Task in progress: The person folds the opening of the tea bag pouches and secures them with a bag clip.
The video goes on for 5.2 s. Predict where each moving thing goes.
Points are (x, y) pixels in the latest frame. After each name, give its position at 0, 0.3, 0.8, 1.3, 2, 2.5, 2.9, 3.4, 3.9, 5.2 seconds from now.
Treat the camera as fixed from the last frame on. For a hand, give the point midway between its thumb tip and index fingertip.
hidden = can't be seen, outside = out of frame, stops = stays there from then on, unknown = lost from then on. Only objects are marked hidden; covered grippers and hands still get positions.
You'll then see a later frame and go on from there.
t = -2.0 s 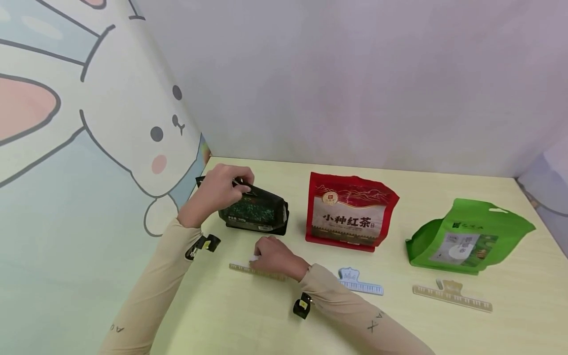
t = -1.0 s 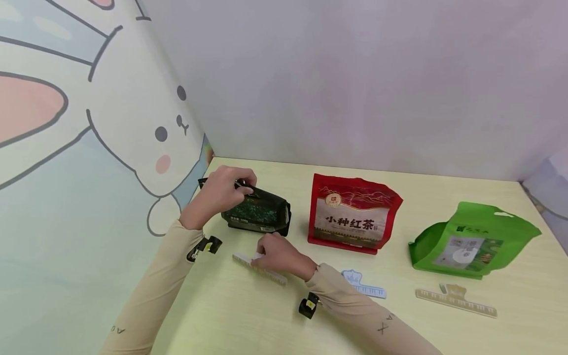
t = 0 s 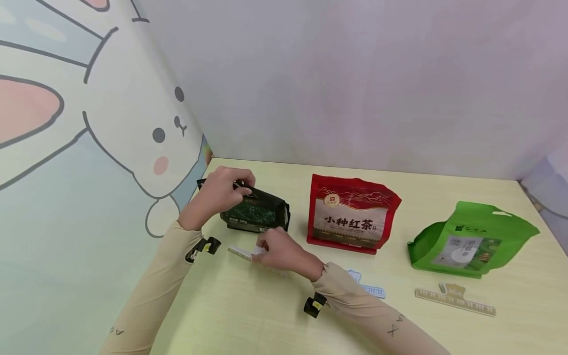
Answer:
white bag clip: (257, 257) (257, 254) (257, 251) (260, 244) (264, 231) (265, 222) (267, 218) (269, 212) (273, 192) (266, 193)
right hand: (252, 261) (254, 257) (255, 254) (258, 247) (262, 234) (265, 223) (268, 220) (272, 214) (275, 195) (269, 193)

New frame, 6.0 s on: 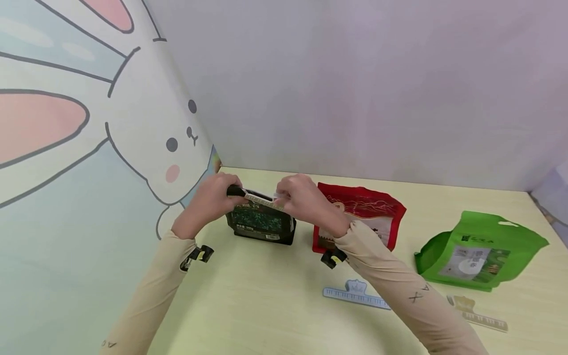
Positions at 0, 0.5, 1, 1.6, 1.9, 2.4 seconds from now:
left hand: (242, 199) (235, 200) (229, 195) (227, 195) (226, 195) (225, 187)
right hand: (279, 205) (272, 202) (271, 202) (270, 201) (269, 200) (265, 196)

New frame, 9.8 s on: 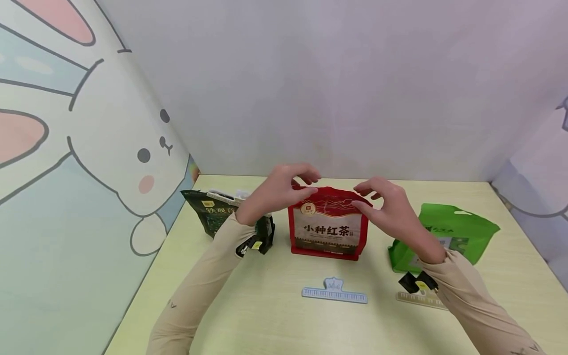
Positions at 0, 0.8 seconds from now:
left hand: (320, 186) (336, 189)

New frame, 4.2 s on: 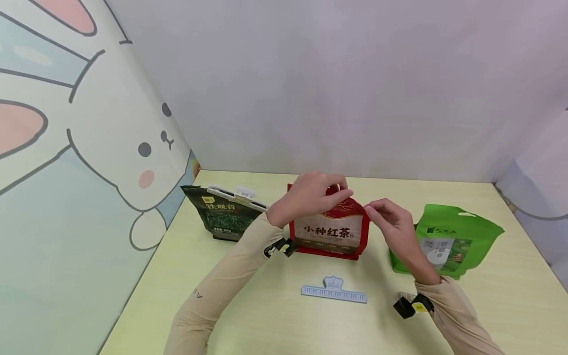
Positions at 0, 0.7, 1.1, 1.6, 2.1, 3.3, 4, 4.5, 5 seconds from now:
left hand: (351, 197) (347, 201) (345, 203) (341, 205) stops
right hand: (370, 211) (365, 213) (362, 215) (359, 217) (358, 217) (341, 205) (346, 210) (349, 214) (351, 216)

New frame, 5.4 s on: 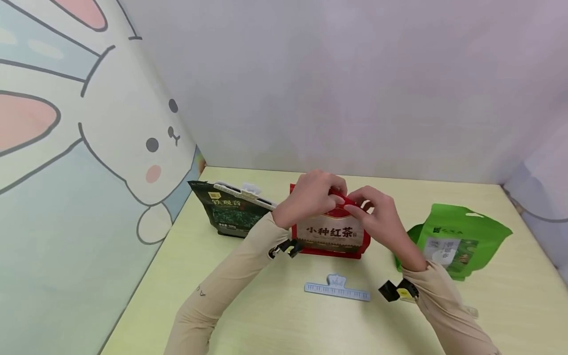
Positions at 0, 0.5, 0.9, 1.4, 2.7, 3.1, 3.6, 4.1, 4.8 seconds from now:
right hand: (348, 205) (356, 212) (361, 216) (364, 216) (382, 233) (379, 239) (368, 249) (355, 259) (345, 266)

